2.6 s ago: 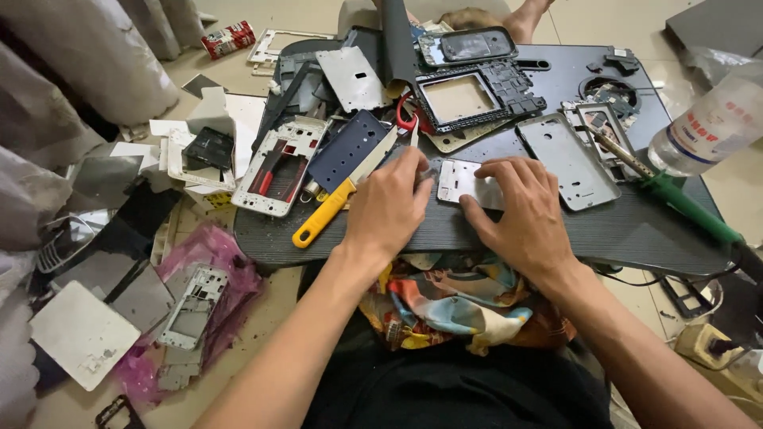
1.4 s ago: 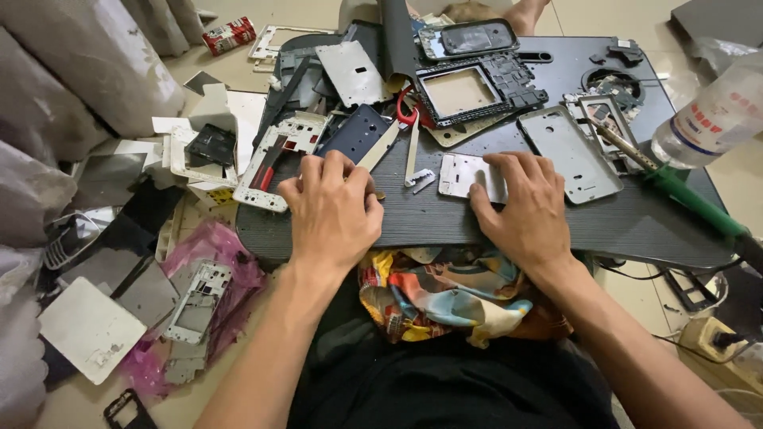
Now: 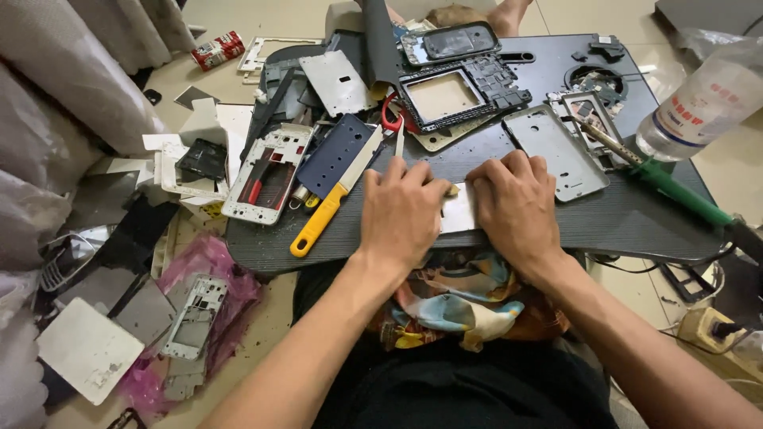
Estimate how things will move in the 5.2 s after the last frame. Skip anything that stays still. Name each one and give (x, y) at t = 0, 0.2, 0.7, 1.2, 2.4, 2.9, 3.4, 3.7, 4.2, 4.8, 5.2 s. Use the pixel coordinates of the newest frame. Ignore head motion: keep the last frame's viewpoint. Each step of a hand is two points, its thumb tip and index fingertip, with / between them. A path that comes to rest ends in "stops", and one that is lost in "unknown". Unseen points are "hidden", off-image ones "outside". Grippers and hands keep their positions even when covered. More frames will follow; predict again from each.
small silver metal phone plate: (463, 207) (460, 204) (461, 207) (459, 206) (458, 204) (457, 188) stops
small yellow-brown sandpaper piece: (451, 191) (458, 207) (458, 192) (457, 206) (451, 194) (440, 168) (467, 186) (461, 186) (452, 169) (445, 166) (448, 159)
left hand: (438, 189)/(446, 196) (442, 213)/(456, 212) (441, 202)/(454, 198) (443, 213)/(455, 208) (486, 246)/(449, 201) (437, 203)/(442, 176) (466, 223)/(459, 199) (471, 230)/(458, 202) (469, 217)/(449, 181) (467, 212)/(442, 175) (474, 208)/(445, 170)
right hand: (481, 181)/(473, 178) (479, 180)/(473, 178) (476, 183)/(473, 181) (475, 182)/(474, 181) (479, 180)/(477, 180) (455, 200)/(485, 174) (468, 221)/(484, 179) (475, 218)/(484, 180) (472, 213)/(478, 183) (469, 216)/(478, 184) (473, 206)/(479, 182)

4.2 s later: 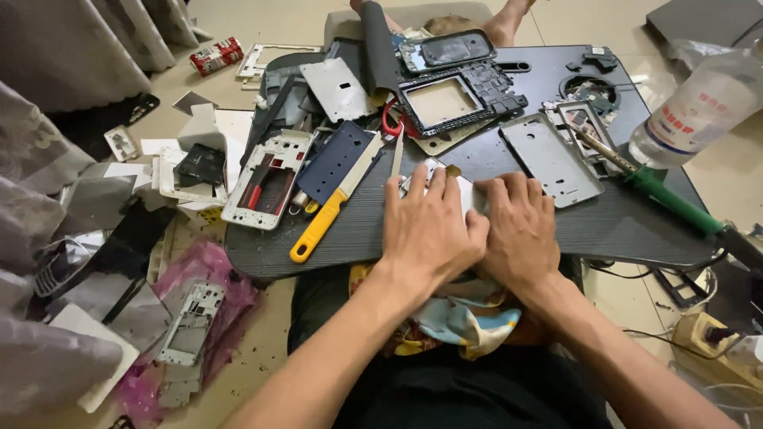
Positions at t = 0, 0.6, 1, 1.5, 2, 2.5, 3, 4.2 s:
small yellow-brown sandpaper piece: (452, 172) (445, 168) (449, 162) (449, 176) (446, 164) (447, 181) (460, 191) (450, 176)
left hand: (468, 219)/(449, 183) (467, 214)/(442, 177) (474, 210)/(445, 172) (474, 223)/(445, 185) (473, 207)/(441, 176) (478, 226)/(446, 191) (463, 225)/(457, 203) (476, 207)/(440, 186)

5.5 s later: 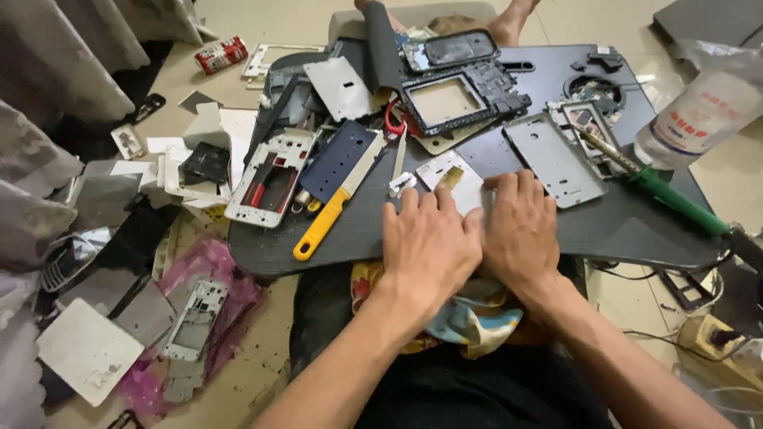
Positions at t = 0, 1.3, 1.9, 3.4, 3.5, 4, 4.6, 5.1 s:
small silver metal phone plate: (461, 188) (456, 189) (454, 187) (454, 184) (452, 179) (452, 174) (450, 167) (449, 173)
small yellow-brown sandpaper piece: (449, 180) (454, 191) (467, 181) (474, 186) (468, 166) (478, 177) (469, 160) (476, 170)
left hand: (474, 206)/(436, 188) (454, 206)/(439, 197) (472, 202)/(451, 197) (479, 206)/(454, 197) (474, 192)/(450, 182) (487, 197)/(462, 191) (480, 182)/(456, 183) (476, 186)/(454, 187)
right hand: (470, 213)/(490, 184) (459, 209)/(487, 186) (472, 213)/(488, 185) (476, 213)/(492, 198) stops

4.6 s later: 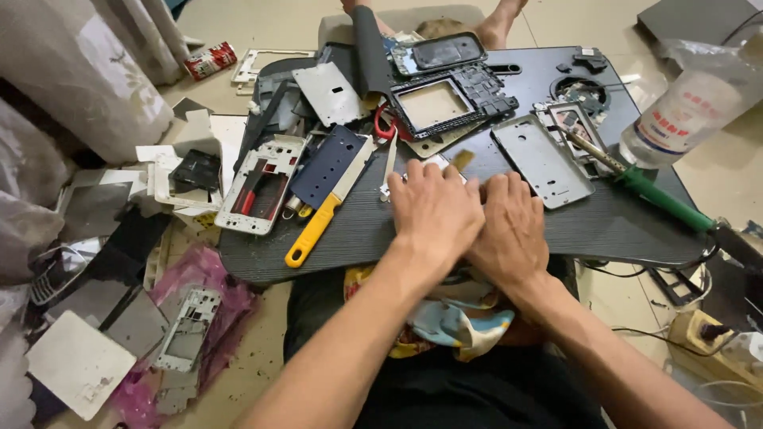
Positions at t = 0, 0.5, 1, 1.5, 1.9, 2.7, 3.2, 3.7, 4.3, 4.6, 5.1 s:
small silver metal phone plate: (441, 168) (441, 174) (438, 163) (436, 165) (435, 167) (435, 167) (437, 177) (434, 165) (452, 177) (455, 181) (447, 180)
small yellow-brown sandpaper piece: (460, 161) (467, 171) (457, 155) (453, 152) (455, 158) (454, 159) (453, 170) (448, 156) (442, 158) (441, 160) (446, 171)
left hand: (471, 183)/(447, 184) (467, 187)/(446, 188) (471, 183)/(446, 179) (472, 180)/(444, 175) (477, 184)/(449, 182) (473, 183)/(444, 177) (472, 190)/(440, 180) (470, 180)/(437, 167) (468, 184)/(433, 175) (466, 186)/(432, 178) (471, 194)/(434, 183)

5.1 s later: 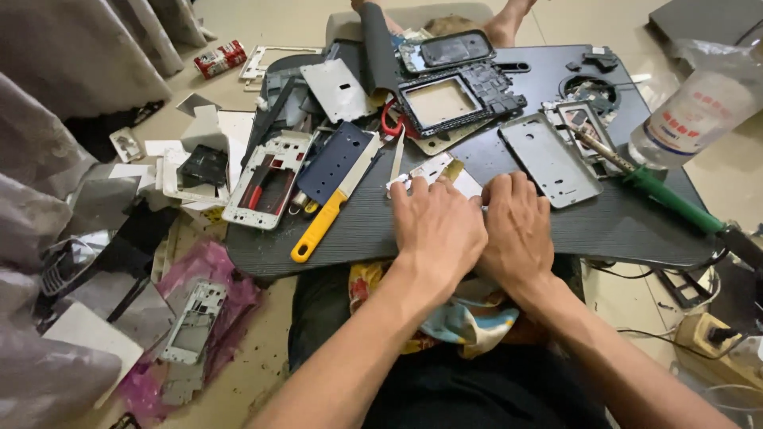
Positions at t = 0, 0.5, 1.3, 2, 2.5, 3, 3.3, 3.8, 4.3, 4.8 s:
small silver metal phone plate: (452, 180) (455, 181) (451, 191) (459, 189) (452, 195) (448, 189) (448, 193) (451, 197) stops
small yellow-brown sandpaper piece: (452, 170) (444, 167) (443, 187) (454, 186) (411, 213) (411, 213) (411, 213) (411, 213) (411, 213) (405, 244)
small silver razor blade: (397, 182) (397, 182) (397, 182) (397, 182) (400, 186) (398, 186) (388, 185) (398, 160) (423, 163) (423, 163)
left hand: (476, 194)/(439, 183) (474, 190)/(435, 185) (462, 208)/(427, 192) (449, 195)/(437, 196) (405, 196)/(393, 182) (396, 195)/(388, 178) (393, 186)/(392, 182) (395, 163)/(397, 161) (405, 168)/(408, 164) (428, 253)/(412, 232)
right hand: (467, 219)/(487, 205) (469, 217)/(487, 204) (464, 221)/(483, 206) (450, 210)/(489, 200) (447, 220)/(480, 185) (446, 216)/(431, 184) (437, 210)/(443, 195) (451, 208)/(452, 201) (455, 207)/(467, 168) (456, 204)/(454, 179)

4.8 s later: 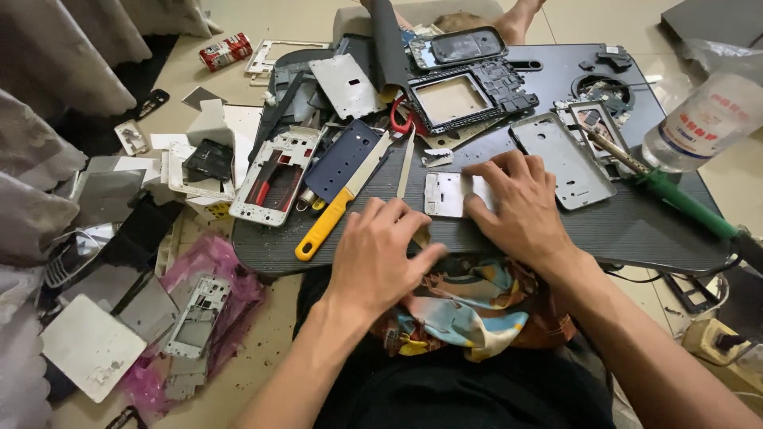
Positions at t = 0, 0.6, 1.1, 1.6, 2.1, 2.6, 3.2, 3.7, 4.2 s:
small yellow-brown sandpaper piece: (421, 235) (433, 199) (442, 199) (434, 190) (435, 185) (435, 180) (434, 181) (432, 183) (432, 200)
left hand: (442, 246)/(425, 224) (441, 202)/(435, 200) (438, 206)/(440, 213) (438, 208)/(443, 211) (438, 204)/(446, 210) (434, 200)/(445, 202) (429, 189)/(434, 186) (438, 199)/(433, 206) (434, 214)/(429, 230)
right hand: (470, 197)/(468, 172) (466, 191)/(481, 176) (469, 187)/(487, 173) (479, 179)/(486, 173) (475, 181)/(482, 176) (474, 182)/(480, 177) (474, 189)/(479, 181) stops

